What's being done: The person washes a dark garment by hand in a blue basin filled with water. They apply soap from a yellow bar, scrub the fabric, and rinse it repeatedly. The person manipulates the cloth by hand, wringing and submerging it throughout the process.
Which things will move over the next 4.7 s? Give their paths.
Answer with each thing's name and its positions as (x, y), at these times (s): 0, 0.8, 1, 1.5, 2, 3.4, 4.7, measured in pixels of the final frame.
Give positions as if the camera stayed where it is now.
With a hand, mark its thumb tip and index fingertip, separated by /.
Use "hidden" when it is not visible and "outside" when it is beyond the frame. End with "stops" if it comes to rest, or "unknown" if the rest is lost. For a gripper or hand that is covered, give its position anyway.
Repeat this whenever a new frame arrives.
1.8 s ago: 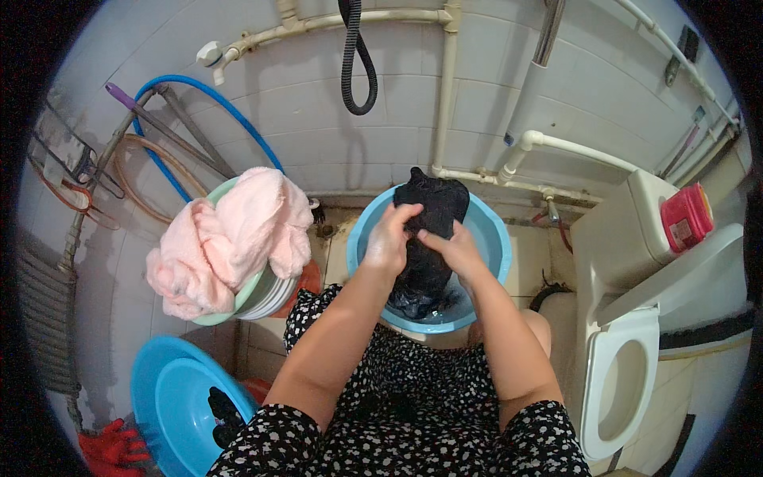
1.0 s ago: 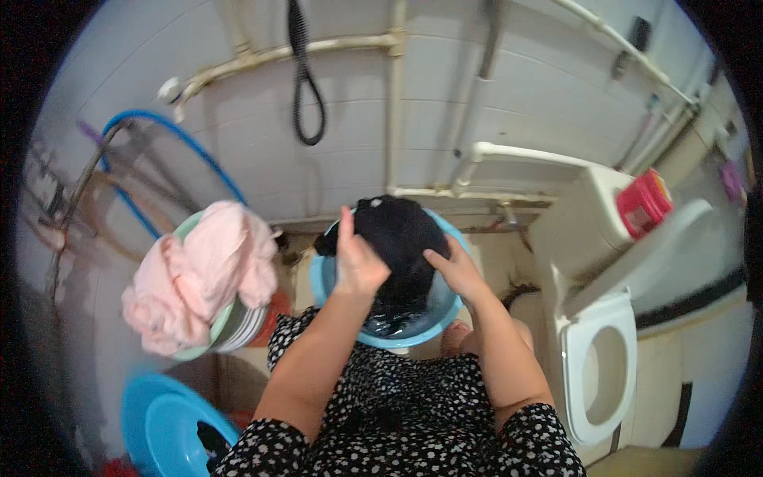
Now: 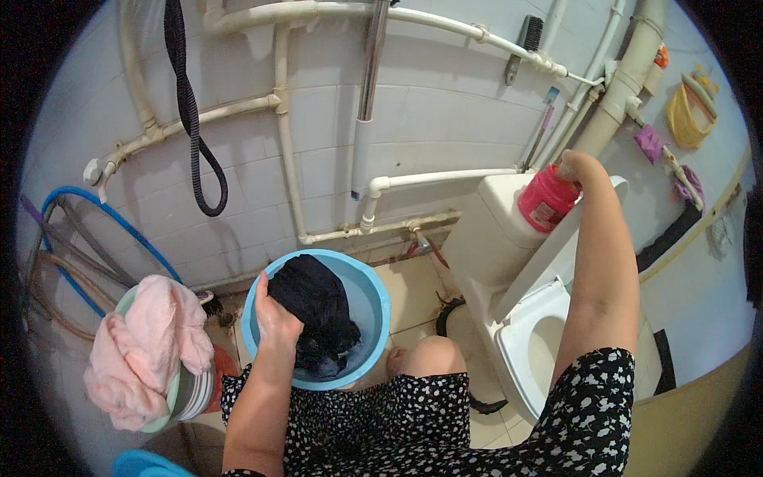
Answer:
black garment: (315, 308) (314, 298) (298, 265) (296, 296) (294, 289) (299, 304) (292, 306)
yellow soap bar: (504, 183) (350, 212) (293, 292) (322, 272) (313, 279) (330, 280) (343, 305)
left hand: (267, 273)/(290, 262) (271, 270)/(297, 257) (265, 271)/(291, 261) (296, 285)/(318, 271) (289, 286)/(319, 271) (250, 269)/(285, 254) (252, 266)/(284, 257)
right hand: (562, 181)/(565, 176) (380, 224)/(376, 192) (295, 321)/(291, 286) (316, 275)/(324, 247) (300, 287)/(316, 248) (317, 263)/(327, 241) (329, 275)/(321, 266)

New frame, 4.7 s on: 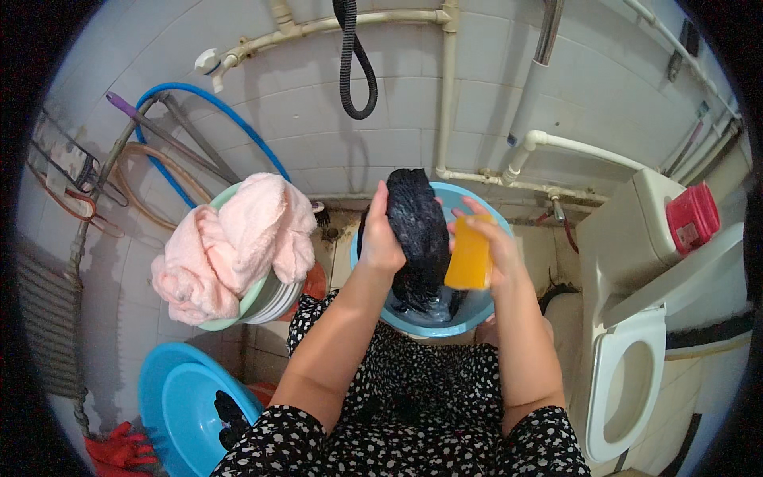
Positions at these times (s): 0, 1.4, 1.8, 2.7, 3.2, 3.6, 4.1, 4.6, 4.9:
black garment: (417, 238) (413, 249) (450, 241) (447, 218) (434, 237) (462, 237) (428, 205) (436, 248) (404, 234)
yellow soap bar: (470, 254) (425, 245) (428, 229) (394, 253) (491, 228) (502, 250) (425, 228) (461, 201) (470, 246)
left hand: (384, 183)/(424, 183) (420, 216)/(455, 213) (413, 207)/(447, 202) (396, 217)/(430, 203) (394, 184)/(438, 187) (427, 207)/(455, 215) (409, 209)/(430, 200) (422, 212)/(439, 203) (350, 179)/(365, 168)
right hand: (469, 216)/(460, 205) (407, 237)/(411, 207) (407, 243)/(414, 206) (393, 265)/(389, 228) (511, 196)/(486, 204) (515, 192)/(476, 184) (408, 240)/(427, 193) (445, 200)/(468, 173) (490, 207)/(464, 216)

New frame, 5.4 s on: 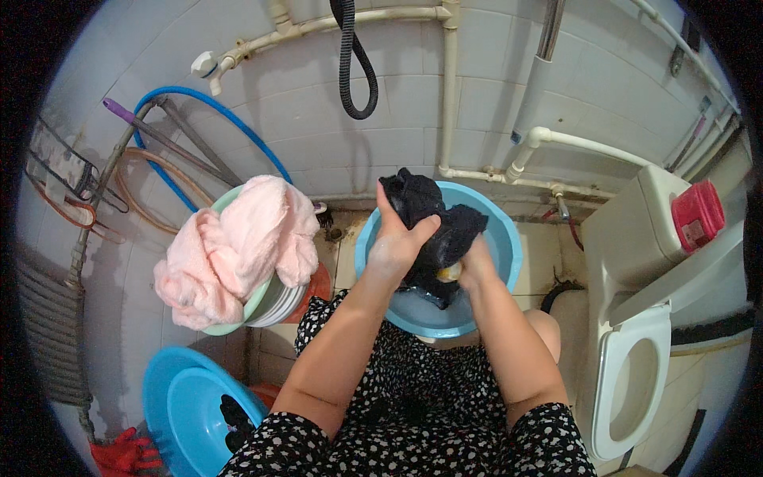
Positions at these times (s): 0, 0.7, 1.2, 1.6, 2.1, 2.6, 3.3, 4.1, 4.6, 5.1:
black garment: (439, 233) (429, 240) (429, 257) (423, 260) (422, 226) (438, 235) (455, 213) (451, 208) (452, 206) (415, 210)
yellow soap bar: (448, 273) (437, 225) (437, 209) (437, 211) (451, 269) (466, 262) (510, 240) (438, 236) (427, 232) (433, 249)
left hand: (431, 209)/(397, 184) (429, 220)/(449, 214) (430, 213)/(450, 198) (442, 217)/(461, 206) (405, 200)/(410, 196) (424, 190)/(440, 193) (400, 188)/(453, 177) (428, 214)/(455, 200) (412, 217)/(445, 201) (379, 190)/(419, 190)
right hand: (461, 218)/(449, 217) (429, 230)/(452, 203) (421, 225)/(437, 184) (421, 227)/(435, 192) (465, 226)/(444, 207) (478, 216)/(460, 204) (545, 195)/(510, 198) (418, 247)/(426, 202) (407, 248)/(396, 212) (432, 245)/(436, 213)

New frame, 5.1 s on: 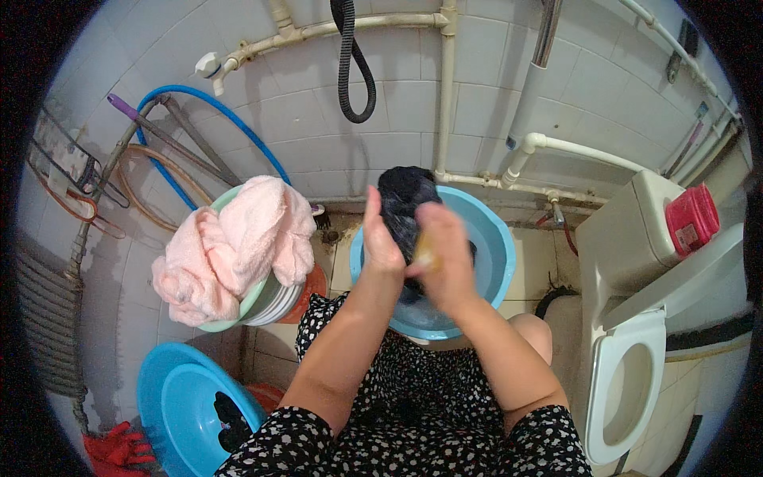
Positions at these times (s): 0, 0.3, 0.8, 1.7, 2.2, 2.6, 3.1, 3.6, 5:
black garment: (408, 212) (420, 226) (407, 236) (432, 258) (440, 264) (442, 263) (441, 262) (428, 228) (415, 245)
yellow soap bar: (424, 250) (420, 301) (430, 239) (469, 243) (673, 162) (717, 195) hidden hidden hidden
left hand: (372, 193)/(412, 193) (381, 185)/(400, 185) (423, 221)/(445, 217) (410, 215)/(437, 216) (412, 213)/(443, 213) (412, 210)/(434, 210) (413, 208)/(441, 208) (395, 177)/(439, 187) (415, 222)/(430, 219)
right hand: (424, 247)/(428, 215) (457, 244)/(433, 247) (412, 244)/(420, 207) (457, 226)/(468, 201) (684, 137)/(694, 121) (724, 159)/(733, 162) (711, 163)/(718, 167) (499, 230)/(449, 224) (429, 218)/(437, 227)

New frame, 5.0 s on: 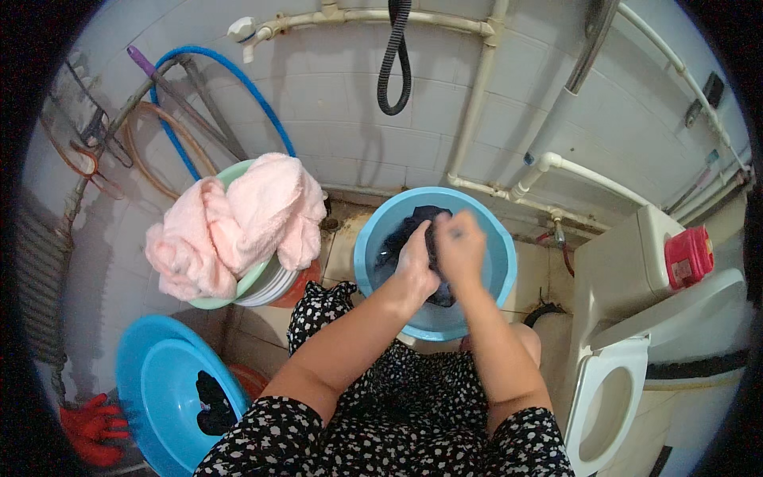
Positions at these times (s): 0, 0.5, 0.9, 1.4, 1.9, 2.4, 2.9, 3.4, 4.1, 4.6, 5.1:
black garment: (427, 244) (442, 226) (420, 230) (445, 247) (430, 233) (453, 254) (431, 231) (423, 236) (438, 238) (468, 241) (451, 232)
left hand: (430, 223)/(444, 221) (453, 216)/(461, 219) (445, 216)/(448, 224) (440, 213)/(445, 219) (439, 220)/(450, 224) (462, 232)/(464, 234) (422, 217)/(431, 192) (407, 188)/(426, 195) (436, 202)/(445, 184) (439, 249)/(441, 218) (430, 200)/(448, 206)
right hand: (445, 220)/(451, 230) (498, 203)/(499, 202) (443, 235)/(451, 239) (469, 223)/(464, 224) (424, 252)/(434, 252) (468, 226)/(479, 219) (465, 225)/(473, 201) (404, 270)/(398, 251) (460, 254)/(441, 232) (511, 200)/(513, 180) (432, 273)/(420, 264)

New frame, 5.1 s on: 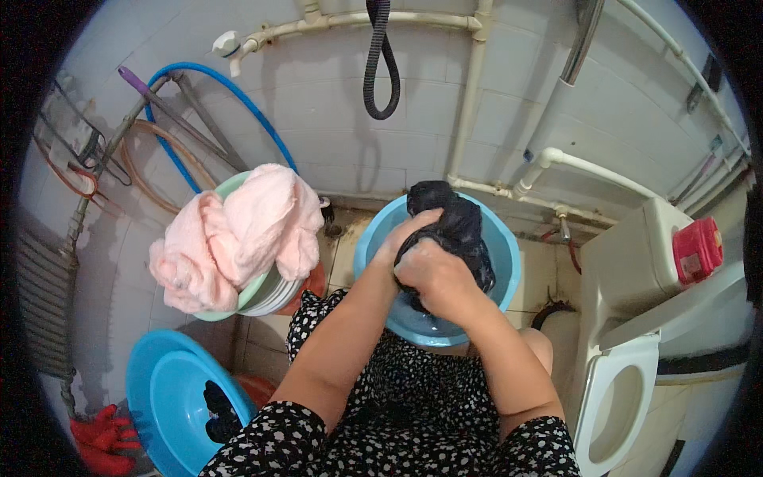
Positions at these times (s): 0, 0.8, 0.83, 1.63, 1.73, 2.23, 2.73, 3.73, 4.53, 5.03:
black garment: (451, 236) (448, 258) (448, 258) (449, 250) (457, 251) (478, 239) (445, 233) (427, 249) (439, 252) (437, 259)
left hand: (429, 204)/(448, 210) (444, 205)/(461, 204) (445, 208)/(460, 206) (440, 219)/(450, 217) (449, 216)/(450, 224) (475, 262)/(478, 233) (424, 191)/(449, 195) (420, 202)/(433, 199) (415, 188)/(431, 190) (423, 208)/(437, 207)
right hand: (433, 279)/(420, 270) (460, 237)/(458, 222) (460, 232)/(460, 219) (472, 208)/(470, 207) (488, 206)/(482, 199) (513, 195)/(517, 187) (431, 274)/(418, 252) (438, 239)/(438, 215) (461, 227)/(453, 213) (435, 234)/(447, 232)

